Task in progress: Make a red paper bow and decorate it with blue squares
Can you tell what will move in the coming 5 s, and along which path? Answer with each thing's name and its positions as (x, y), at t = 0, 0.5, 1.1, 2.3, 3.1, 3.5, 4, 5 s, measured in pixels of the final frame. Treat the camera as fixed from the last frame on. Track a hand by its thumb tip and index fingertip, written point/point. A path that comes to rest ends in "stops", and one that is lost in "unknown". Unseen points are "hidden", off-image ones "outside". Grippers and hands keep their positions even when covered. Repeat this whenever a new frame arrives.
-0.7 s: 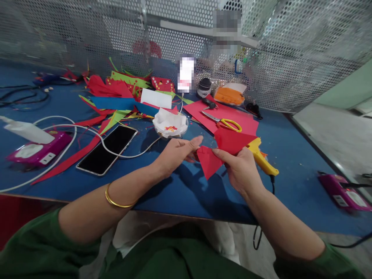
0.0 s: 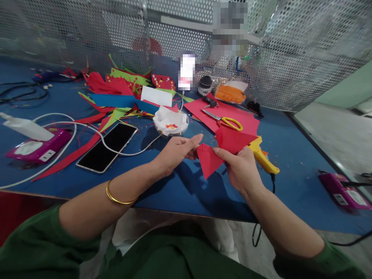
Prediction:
folded red paper bow piece: (219, 150) (217, 151) (216, 152) (206, 157) (199, 152) (202, 159) (204, 162) (203, 162)
yellow hot glue gun: (259, 153) (259, 153) (259, 153) (259, 153) (259, 153) (256, 151) (250, 149) (233, 144)
left hand: (207, 136)/(205, 153) (211, 150)/(202, 155) (210, 151)/(201, 155) (210, 147)/(206, 148) (205, 150)/(202, 146) (207, 153)/(211, 148) (209, 157)/(211, 150) (206, 156)/(202, 151)
right hand: (212, 146)/(221, 148) (210, 148)/(215, 145) (209, 149)/(214, 147) (202, 155)/(202, 142) (215, 148)/(215, 143) (258, 161)/(259, 157) unknown

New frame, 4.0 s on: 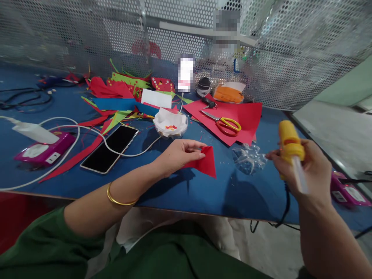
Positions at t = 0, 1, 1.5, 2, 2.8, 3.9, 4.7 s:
folded red paper bow piece: (203, 161) (202, 161) (197, 154) stops
yellow hot glue gun: (248, 148) (231, 143) (228, 152) (224, 156) stops
left hand: (208, 157)/(210, 149) (205, 155)/(201, 151) (199, 147)/(197, 142) (197, 144)/(197, 141) stops

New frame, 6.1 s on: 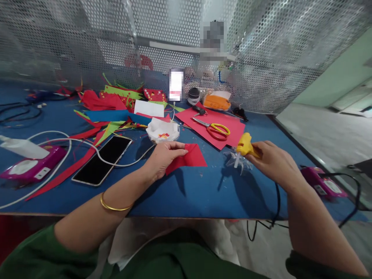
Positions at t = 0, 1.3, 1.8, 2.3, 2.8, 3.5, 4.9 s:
folded red paper bow piece: (188, 157) (199, 169) (198, 170) (198, 170) (198, 171) (191, 163) (192, 167)
yellow hot glue gun: (246, 146) (245, 158) stops
left hand: (191, 152)/(188, 148) (197, 162)/(198, 162) (195, 162)/(196, 164) (197, 164)/(195, 164) (197, 162)/(196, 166) (191, 143)/(191, 153) (194, 161)/(191, 163)
right hand: (243, 152)/(249, 152) (204, 157)/(201, 157) (197, 159)/(199, 156) (199, 155)/(200, 153) (198, 157)/(200, 152) (209, 157)/(223, 167) (193, 152)/(193, 150)

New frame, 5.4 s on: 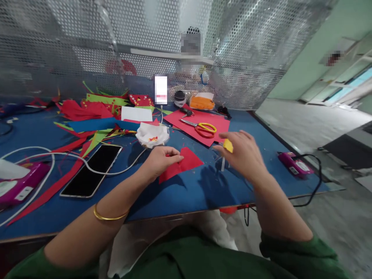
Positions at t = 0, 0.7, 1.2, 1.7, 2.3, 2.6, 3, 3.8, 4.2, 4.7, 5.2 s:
folded red paper bow piece: (183, 163) (182, 162) (188, 171) (185, 174) (183, 171) stops
yellow hot glue gun: (228, 146) (234, 147) (239, 149) stops
left hand: (186, 158)/(182, 160) (185, 157)/(180, 159) (191, 163)/(187, 166) (178, 173)/(181, 170) (178, 181)/(179, 180) (179, 178)/(179, 179) (182, 180)/(180, 176) (177, 177)/(177, 178) (178, 175)/(173, 179) (176, 175)/(173, 176) (181, 178)/(185, 176)
right hand: (213, 148)/(216, 139) (228, 157)/(238, 140) (189, 160)/(191, 156) (187, 165)/(188, 162) (192, 178)/(184, 181) (190, 177)/(187, 178) (189, 176)/(187, 177) (190, 176)/(191, 178) stops

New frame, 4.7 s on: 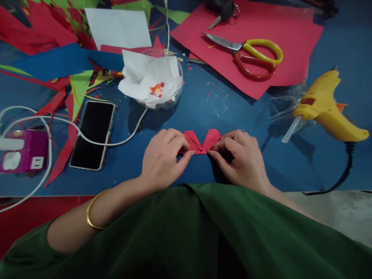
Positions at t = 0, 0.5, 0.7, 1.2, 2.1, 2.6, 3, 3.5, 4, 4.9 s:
left hand: (191, 149)/(187, 151) (198, 159)/(204, 152) (198, 163)/(205, 152) (196, 167)/(206, 152) (199, 168)/(204, 153) (189, 154)/(186, 155) (179, 149)/(176, 156) (175, 158)/(177, 154) (172, 175)/(175, 162) (195, 157)/(195, 153)
right hand: (211, 150)/(214, 152) (213, 148)/(216, 153) (221, 149)/(223, 152) (234, 148)/(234, 149) (215, 178)/(214, 153) (203, 176)/(201, 150) (203, 174)/(201, 152) (203, 174)/(199, 153) (205, 173)/(200, 154) (213, 154)/(205, 144)

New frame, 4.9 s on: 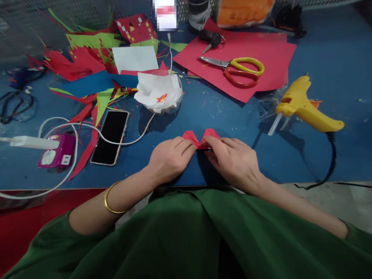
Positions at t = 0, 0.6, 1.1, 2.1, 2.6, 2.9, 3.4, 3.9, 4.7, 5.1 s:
left hand: (193, 151)/(194, 149) (192, 146)/(193, 148) (192, 145)/(192, 148) (190, 143)/(187, 146) (203, 165)/(200, 147) (203, 168)/(201, 147) (207, 174)/(204, 147) (206, 172)/(204, 147) (204, 170)/(202, 150) (189, 146)/(190, 145)
right hand: (209, 148)/(202, 141) (204, 145)/(204, 140) (205, 146)/(204, 136) (205, 145)/(206, 134) (207, 143)/(206, 135) (220, 140)/(219, 132) (227, 143)/(227, 133) (224, 143)/(223, 133) (204, 177)/(208, 143) (195, 179)/(198, 149)

